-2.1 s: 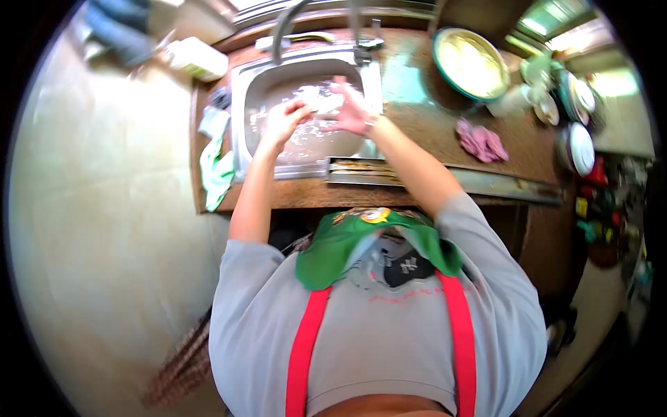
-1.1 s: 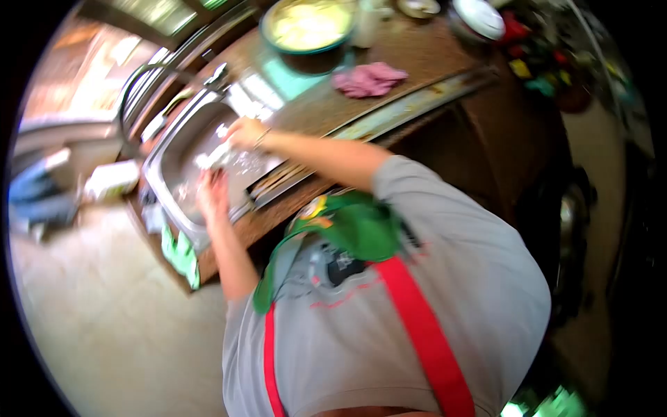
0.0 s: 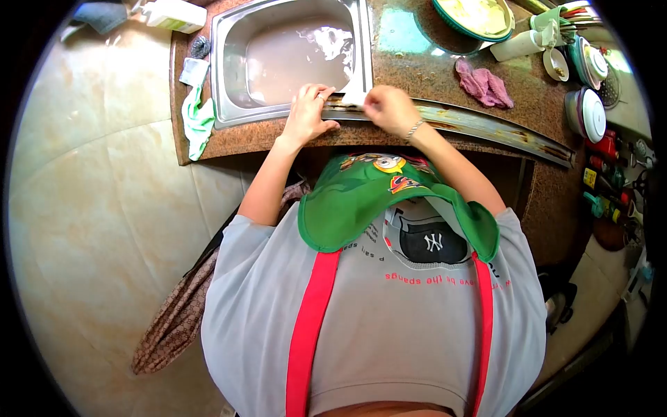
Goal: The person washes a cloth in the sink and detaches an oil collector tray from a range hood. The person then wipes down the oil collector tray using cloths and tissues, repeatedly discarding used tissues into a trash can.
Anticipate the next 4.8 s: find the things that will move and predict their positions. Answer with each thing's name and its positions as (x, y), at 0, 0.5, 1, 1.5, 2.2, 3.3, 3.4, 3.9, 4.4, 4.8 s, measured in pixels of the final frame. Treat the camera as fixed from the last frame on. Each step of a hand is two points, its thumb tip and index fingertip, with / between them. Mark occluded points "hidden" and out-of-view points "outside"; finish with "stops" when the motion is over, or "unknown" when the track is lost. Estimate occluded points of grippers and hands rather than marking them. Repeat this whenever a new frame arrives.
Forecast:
crumpled white tissue: (354, 97) (347, 111) (403, 111) (477, 126) (549, 155) (537, 145) (537, 145) (516, 135) (471, 121) (471, 124)
left hand: (334, 124)/(334, 89) (341, 126)/(339, 98) (348, 128)/(342, 98) (347, 124)/(345, 95) (350, 124)/(352, 93) (352, 120)/(354, 89) (352, 120)/(354, 89) (351, 120)/(352, 90) stops
right hand: (367, 108)/(370, 107) (355, 126)/(356, 124) (410, 126)/(415, 127) (481, 137)/(485, 141) (554, 155)/(550, 150) (541, 146)/(544, 149) (541, 145)/(542, 148) (520, 138)/(520, 135) (475, 122)/(477, 120) (482, 128)/(475, 119)

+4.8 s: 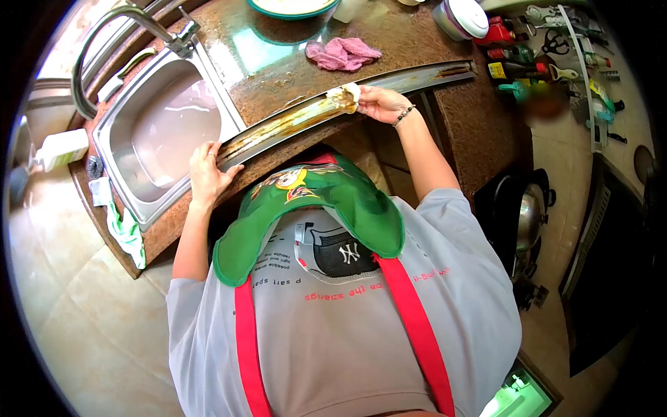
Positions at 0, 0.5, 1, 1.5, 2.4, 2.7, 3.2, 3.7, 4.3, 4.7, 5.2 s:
crumpled white tissue: (344, 98) (464, 66) (463, 66) (451, 67) (380, 58) (327, 70) (267, 203) (289, 264) hidden hidden hidden
left hand: (236, 166)/(221, 142) (240, 166)/(227, 137) (241, 162)/(227, 132) (240, 163)/(226, 134) (235, 163)/(214, 129) (247, 185)/(220, 171) (290, 242)/(278, 239) (322, 276)/(314, 275) (333, 290)/(330, 289) (315, 279)/(312, 278) (292, 222)/(283, 217)
right hand: (356, 95)/(346, 90) (465, 67)/(464, 64) (465, 66)/(467, 71) (453, 65)/(456, 73) (394, 57)/(374, 48) (343, 64)/(316, 62) (268, 195)/(260, 199) (290, 263)/(286, 262) (305, 261)/(304, 259) (303, 218)/(305, 215) (327, 167)/(326, 168)

